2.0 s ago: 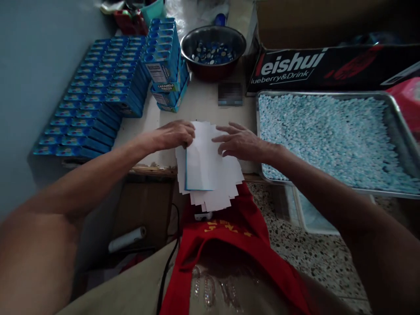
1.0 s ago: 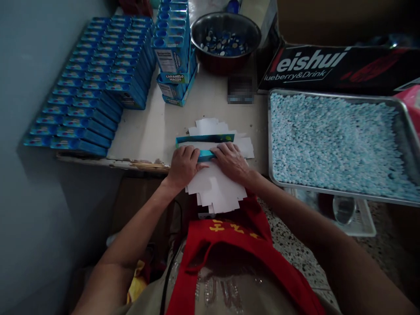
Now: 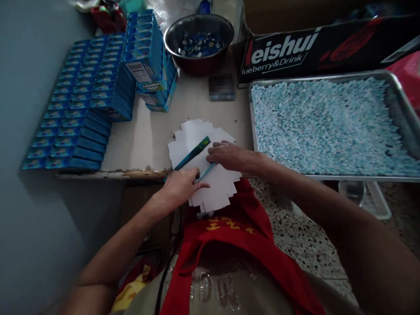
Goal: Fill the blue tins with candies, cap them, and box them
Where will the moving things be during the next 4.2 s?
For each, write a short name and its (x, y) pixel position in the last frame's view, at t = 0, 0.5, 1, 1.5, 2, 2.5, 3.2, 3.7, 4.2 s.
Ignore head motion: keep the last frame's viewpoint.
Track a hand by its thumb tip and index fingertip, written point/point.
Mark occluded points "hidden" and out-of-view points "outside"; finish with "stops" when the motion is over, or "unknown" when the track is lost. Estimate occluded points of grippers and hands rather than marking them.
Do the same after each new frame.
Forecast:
blue and white carton blank: (196, 164) (200, 175) (215, 179) (213, 188) (215, 186) (218, 191) (216, 188) stops
left hand: (202, 178)/(194, 176) (194, 151)/(197, 138) (196, 157)/(200, 150) (196, 168)/(200, 164) (194, 166)/(199, 162) (203, 181)/(211, 165) (198, 161)/(204, 161) (200, 173)/(191, 163) (193, 164)/(190, 156)
right hand: (215, 158)/(211, 164) (211, 158)/(213, 162) (219, 155)/(213, 143) (218, 160)/(213, 161) (221, 158)/(217, 150) (222, 163)/(212, 159) (213, 160)/(211, 159) (209, 161)/(206, 156) (215, 159)/(208, 158)

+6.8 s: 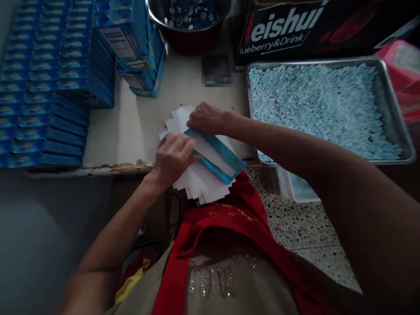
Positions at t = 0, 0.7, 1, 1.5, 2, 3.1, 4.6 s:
blue and white carton blank: (213, 155) (213, 141) (211, 140) (192, 140) (181, 134) (186, 140) (191, 13)
left hand: (200, 152)/(197, 145) (211, 155)/(203, 150) (207, 153)/(199, 151) (179, 127)/(180, 136) (181, 152)/(180, 151) (185, 155)/(176, 152) (176, 141)/(183, 126)
right hand: (193, 125)/(196, 130) (215, 155)/(218, 157) (213, 155)/(217, 156) (206, 138)/(198, 142) (185, 146)/(188, 145) (198, 152)/(195, 154) (211, 136)/(205, 126)

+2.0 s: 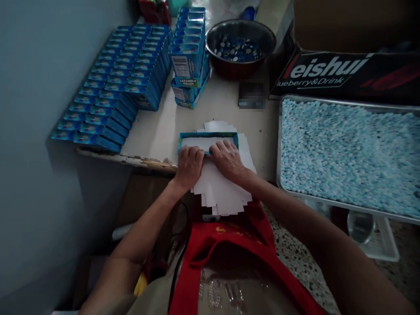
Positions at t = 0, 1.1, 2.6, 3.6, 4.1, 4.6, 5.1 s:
blue and white carton blank: (207, 144) (211, 150) (239, 50) stops
blue and white carton blank: hidden hidden (220, 175) (222, 181) (220, 189) (220, 186) (221, 183)
left hand: (204, 160)/(203, 158) (207, 163)/(198, 159) (205, 149)/(213, 138) (209, 138)/(209, 144) (214, 152)/(212, 151) (212, 151)/(208, 150) (211, 145)/(209, 144)
right hand: (208, 155)/(211, 155) (219, 163)/(216, 164) (235, 151)/(231, 141) (232, 150)/(225, 136) (227, 151)/(222, 145) unknown

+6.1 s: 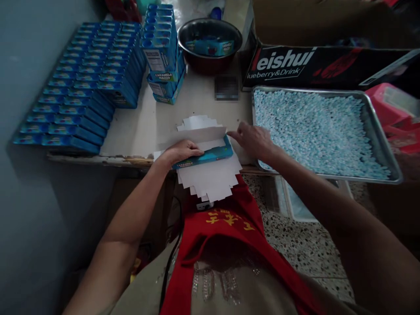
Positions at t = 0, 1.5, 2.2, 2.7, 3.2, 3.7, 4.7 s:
blue and white carton blank: (200, 148) (194, 151) (204, 151) (202, 138) (200, 142) (200, 143) (200, 178)
left hand: (204, 153)/(199, 158) (192, 165)/(189, 165) (187, 145)/(186, 152) (192, 152)/(190, 153) (196, 140)/(191, 145) (200, 154)/(190, 154) (201, 151)/(197, 138)

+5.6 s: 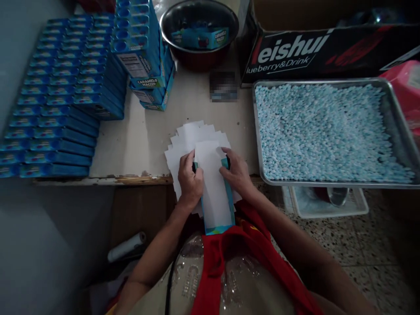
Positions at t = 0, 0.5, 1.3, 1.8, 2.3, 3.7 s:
blue and white carton blank: (215, 188) (212, 193) (218, 196) (220, 191) (221, 193) (213, 188)
left hand: (196, 170)/(196, 150) (194, 170)/(193, 153) (199, 174)/(203, 163) (199, 164)/(198, 160) (210, 175)/(209, 163) (199, 153)/(201, 153)
right hand: (222, 170)/(216, 151) (217, 161)/(206, 160) (224, 165)/(217, 166) (221, 159)/(220, 150) (222, 160)/(213, 156) (209, 149)/(207, 154)

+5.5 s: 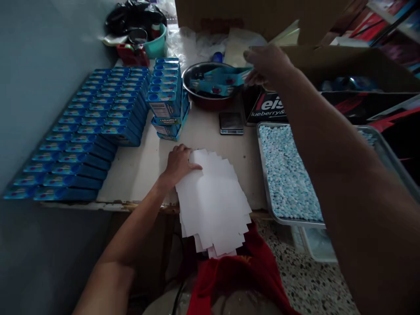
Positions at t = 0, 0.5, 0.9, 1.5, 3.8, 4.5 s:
blue and white carton blank: (213, 201) (214, 195) (220, 210) (219, 216) (205, 196) (206, 188)
left hand: (201, 167)/(193, 153) (199, 156)/(192, 149) (189, 172)/(192, 163) (207, 182)/(213, 171) (223, 201)/(219, 188) (207, 193)/(207, 195)

